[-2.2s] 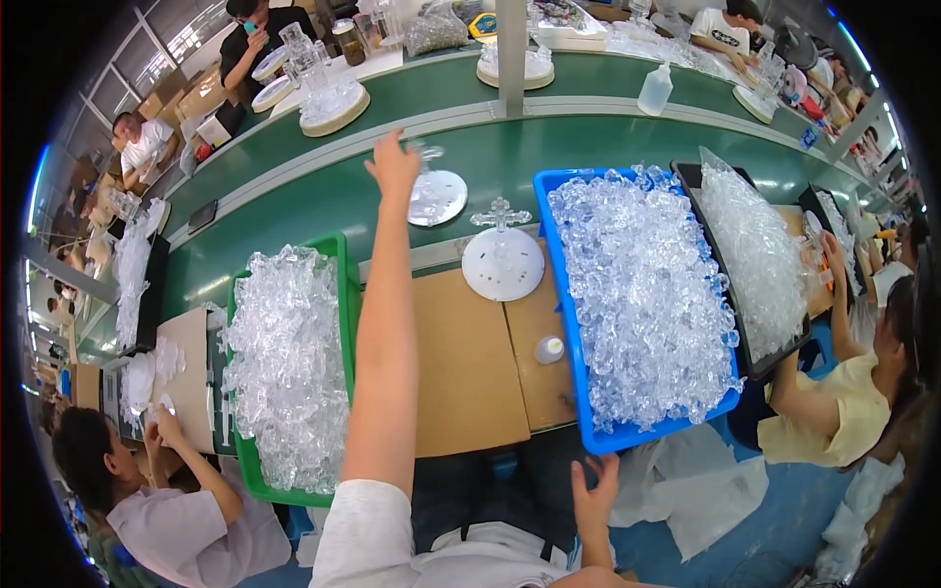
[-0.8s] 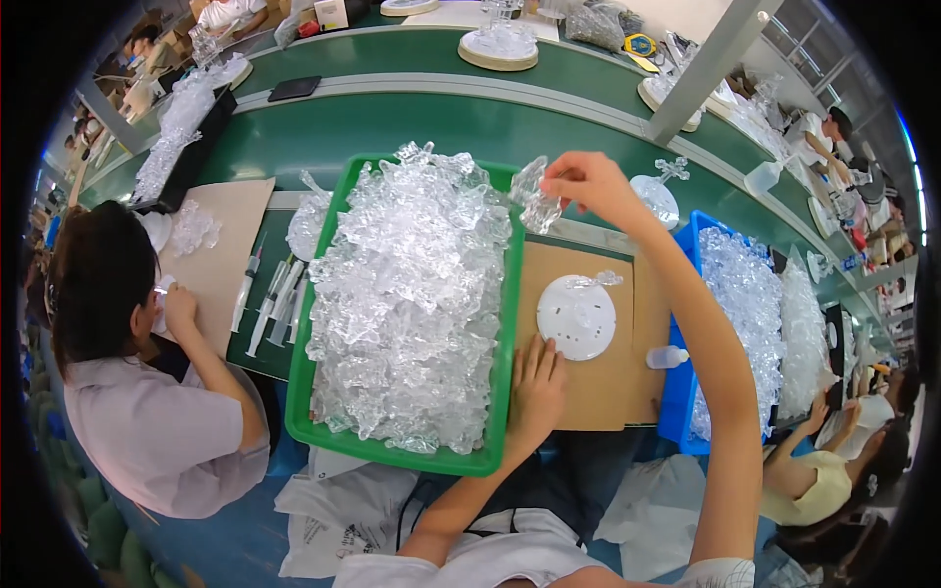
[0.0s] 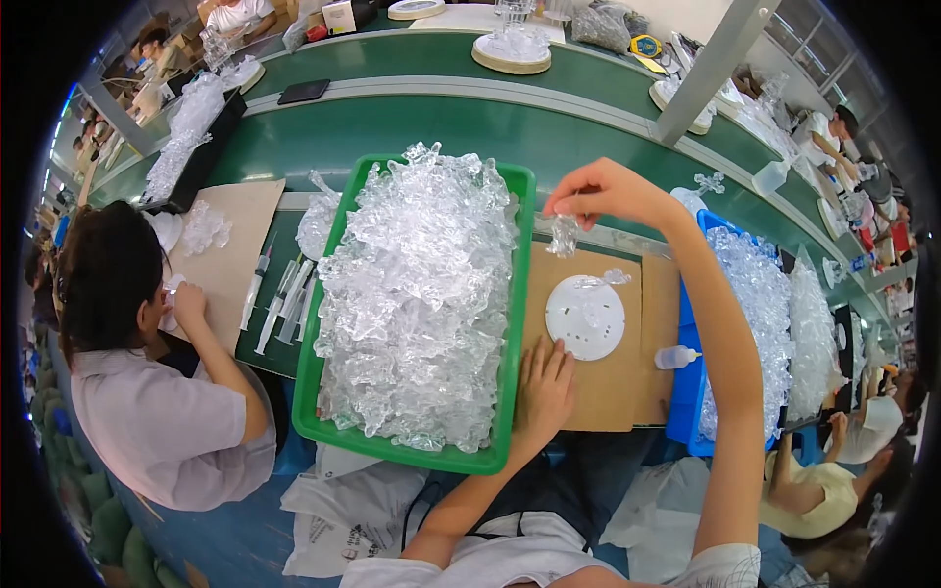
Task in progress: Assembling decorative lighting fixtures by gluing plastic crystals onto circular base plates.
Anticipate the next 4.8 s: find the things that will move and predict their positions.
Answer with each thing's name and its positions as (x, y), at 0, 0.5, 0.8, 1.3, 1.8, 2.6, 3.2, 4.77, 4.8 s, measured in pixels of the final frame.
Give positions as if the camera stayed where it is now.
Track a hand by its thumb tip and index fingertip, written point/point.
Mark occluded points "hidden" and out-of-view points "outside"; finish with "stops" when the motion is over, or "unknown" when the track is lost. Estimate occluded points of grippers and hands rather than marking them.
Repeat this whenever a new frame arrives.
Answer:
clear plastic crystal figure: (562, 234) (596, 348) (603, 340) (588, 324) (587, 326) (602, 339) (600, 338) (590, 335) (590, 335)
left hand: (573, 379)/(570, 355) (580, 361)/(582, 331) (567, 367)/(561, 339) (579, 387)/(573, 359) (579, 387)/(575, 357) (600, 399)/(597, 370) (597, 401)/(601, 363) (581, 391)/(577, 363) (581, 391)/(575, 363)
right hand: (561, 216)/(551, 215) (605, 371)/(603, 342) (600, 342)/(611, 328) (579, 327)/(593, 321) (582, 327)/(597, 318) (609, 335)/(622, 332) (593, 335)/(607, 323) (753, 336)/(755, 335) (749, 337)/(752, 334)

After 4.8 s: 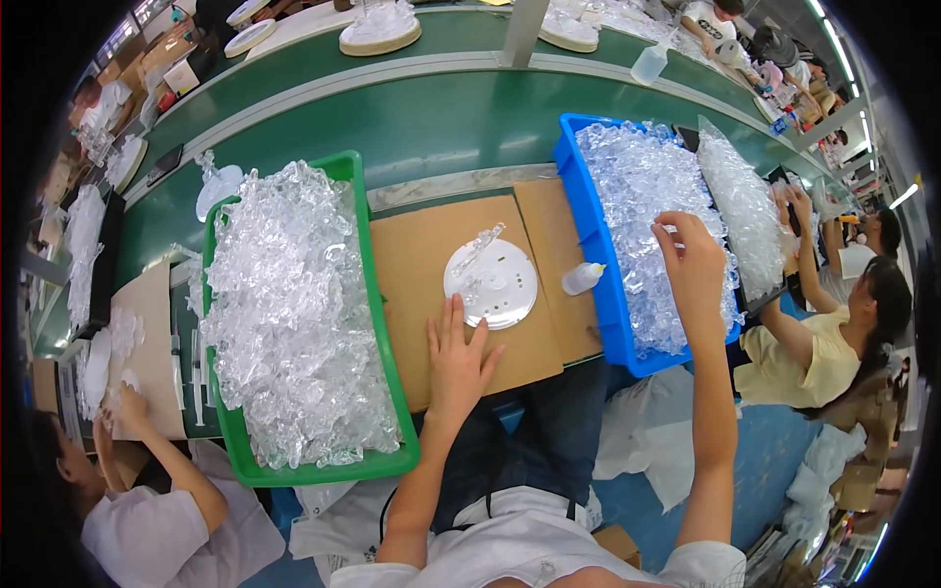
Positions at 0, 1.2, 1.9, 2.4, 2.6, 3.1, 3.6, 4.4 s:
white round base plate with crystal cross: (219, 191) (219, 191) (219, 191) (219, 191) (219, 191) (450, 163) (500, 196) (500, 196)
small clear plastic crystal: (666, 232) (504, 300) (514, 301) stops
small glue bottle with yellow nozzle: (582, 278) (582, 278) (582, 278) (582, 278) (582, 278) (582, 278) (582, 278) (551, 368)
right hand: (659, 229)/(661, 225) (507, 306)/(512, 301) (520, 314)/(509, 297) (527, 277)/(511, 243) (384, 136)/(393, 98) (470, 123)/(475, 116) (561, 173)/(562, 155) (548, 369)/(569, 350)

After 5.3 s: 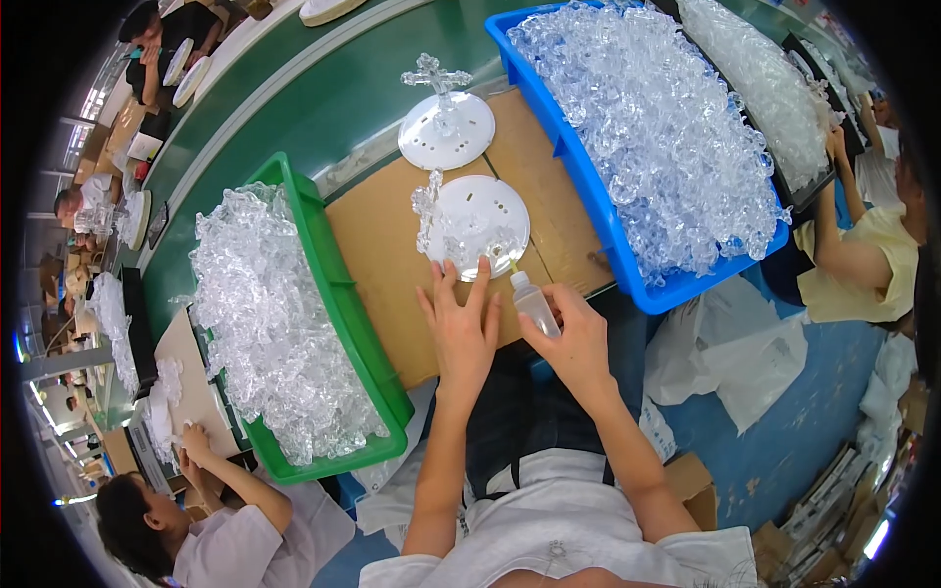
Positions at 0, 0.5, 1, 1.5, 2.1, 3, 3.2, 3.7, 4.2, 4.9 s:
left hand: (496, 299)/(484, 259) (495, 300)/(483, 260) (511, 299)/(502, 260) (499, 287)/(498, 245) (501, 288)/(502, 247) (470, 292)/(461, 256) (470, 293)/(462, 256) (474, 295)/(466, 259) (480, 299)/(473, 262) (484, 308)/(482, 269)

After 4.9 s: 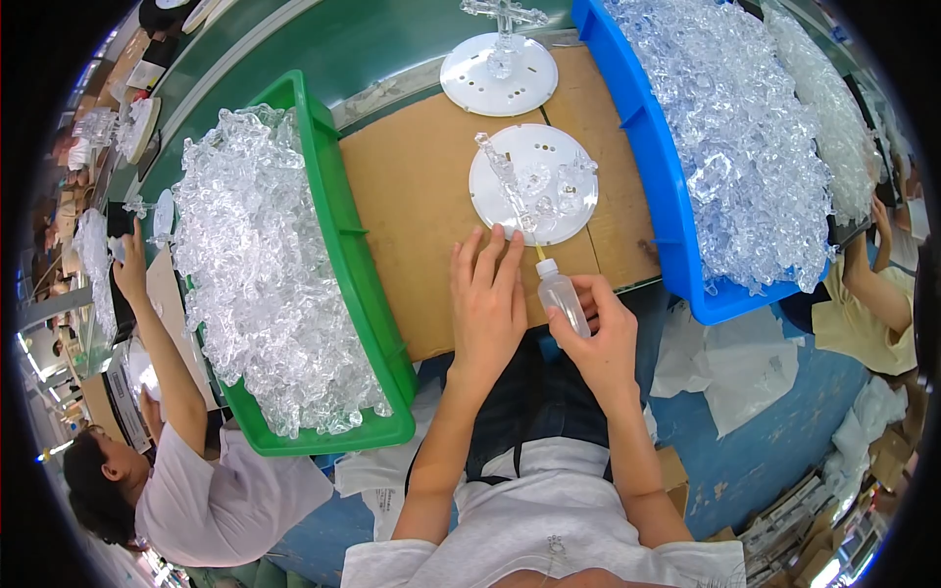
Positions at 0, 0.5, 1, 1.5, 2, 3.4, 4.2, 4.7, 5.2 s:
small glue bottle with yellow nozzle: (562, 298) (561, 299) (557, 298) (559, 295) hidden (606, 198) (627, 205) stops
left hand: (513, 278)/(519, 235) (520, 260)/(533, 228) (527, 214)/(531, 204) (522, 206)/(523, 204) (520, 204)/(518, 203) (489, 229)/(472, 182) (477, 232)/(463, 196) stops

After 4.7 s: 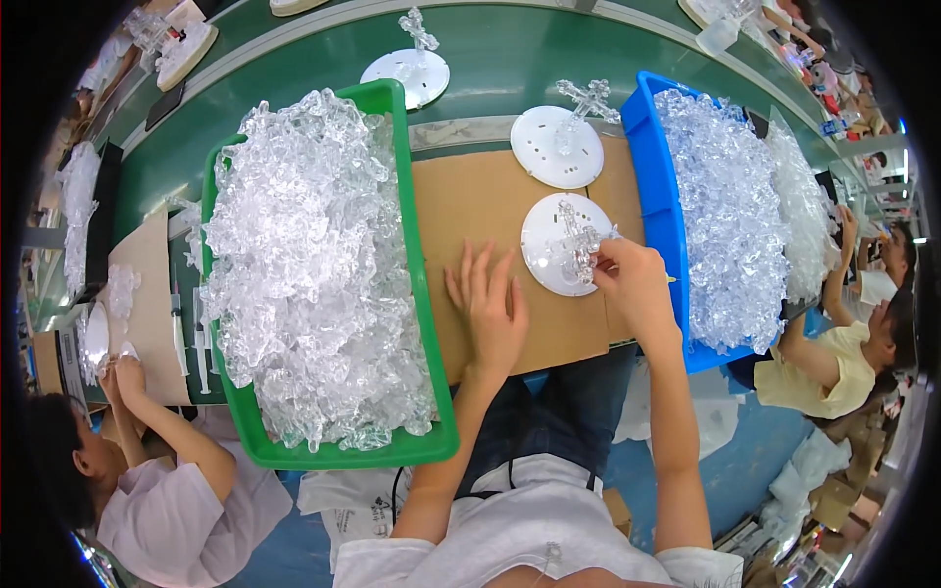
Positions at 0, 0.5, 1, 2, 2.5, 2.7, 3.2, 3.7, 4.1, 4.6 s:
white round base plate with crystal cross: (568, 244) (568, 244) (571, 243) (552, 256) (552, 256) (552, 256) (552, 256) (547, 256) (556, 259) (556, 259)
white round base plate with crystal cross: (406, 78) (406, 78) (406, 78) (406, 78) (522, 35) (464, 114) (471, 173) stops
small glue bottle with yellow nozzle: (641, 278) (641, 278) (641, 278) (641, 278) (641, 278) (641, 278) (641, 278) (641, 278) (623, 346) (597, 352)
left hand: (514, 283)/(510, 251) (511, 277)/(508, 247) (539, 294)/(547, 269) (522, 303)/(522, 282) (531, 308)/(524, 288) (531, 306)/(526, 284) (530, 316)/(529, 295) (522, 307)/(518, 284) (533, 343)/(544, 317) (539, 302)/(552, 290)
right hand: (592, 271)/(592, 259) (617, 271)/(618, 236) (601, 270)/(606, 254) (610, 97)/(616, 70) (550, 6)/(555, 2) (466, 84)/(461, 76) (533, 133)/(508, 62) (602, 296)/(647, 276) (589, 362)/(619, 331) (574, 368)/(589, 340)

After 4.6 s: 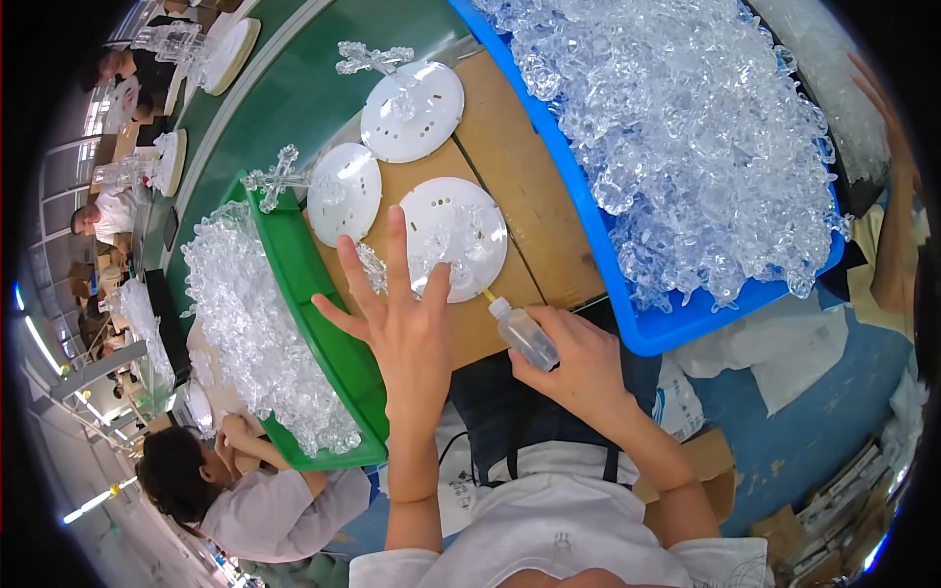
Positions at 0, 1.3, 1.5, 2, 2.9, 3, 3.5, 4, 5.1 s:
white round base plate with crystal cross: (450, 240) (450, 240) (450, 240) (450, 240) (450, 240) (442, 238) (403, 240) (377, 1) (274, 41)
white round base plate with crystal cross: (344, 194) (344, 194) (344, 194) (344, 194) (344, 194) (344, 194) (344, 194) (350, 190) (387, 231)
small glue bottle with yellow nozzle: (525, 335) (538, 328) (541, 279) (542, 240) stops
left hand: (440, 295)/(445, 280) (438, 291)/(449, 286) (445, 285)/(449, 282) (448, 275)/(455, 277) (464, 260)/(459, 234) (473, 264)/(466, 235) (479, 354)/(479, 333) (435, 242)/(392, 216) (482, 279)/(444, 251)
right hand: (522, 352)/(532, 315) (532, 348)/(540, 305) (535, 308)/(557, 260) (536, 254)/(572, 212) (362, 281)/(354, 224) (371, 260)/(375, 210) (383, 227)/(371, 209) outside (228, 232)/(234, 172)

